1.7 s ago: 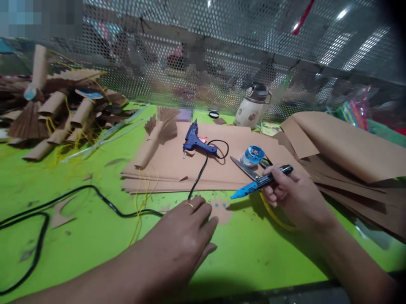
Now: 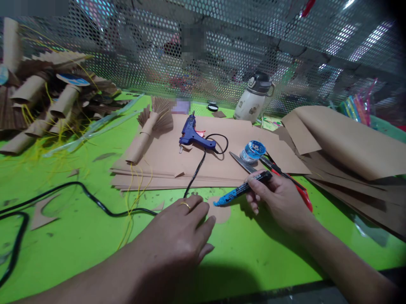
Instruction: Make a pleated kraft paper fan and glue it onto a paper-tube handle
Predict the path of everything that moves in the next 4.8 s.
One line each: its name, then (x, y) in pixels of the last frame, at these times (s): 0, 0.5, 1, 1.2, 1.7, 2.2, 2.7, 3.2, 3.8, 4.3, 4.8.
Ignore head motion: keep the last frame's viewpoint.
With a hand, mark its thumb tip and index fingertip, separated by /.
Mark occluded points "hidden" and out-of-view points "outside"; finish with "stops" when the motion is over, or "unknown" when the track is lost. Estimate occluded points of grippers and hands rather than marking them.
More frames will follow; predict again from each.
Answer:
blue and black paint marker: (243, 189) (243, 189) (243, 188) (244, 187) (243, 189) (255, 185) (250, 186) stops
right hand: (249, 182)/(250, 190) (249, 183)/(250, 191) (250, 182)/(250, 192) (250, 180)/(253, 192) (250, 181)/(249, 190) (263, 174)/(263, 182) (255, 177)/(255, 186) stops

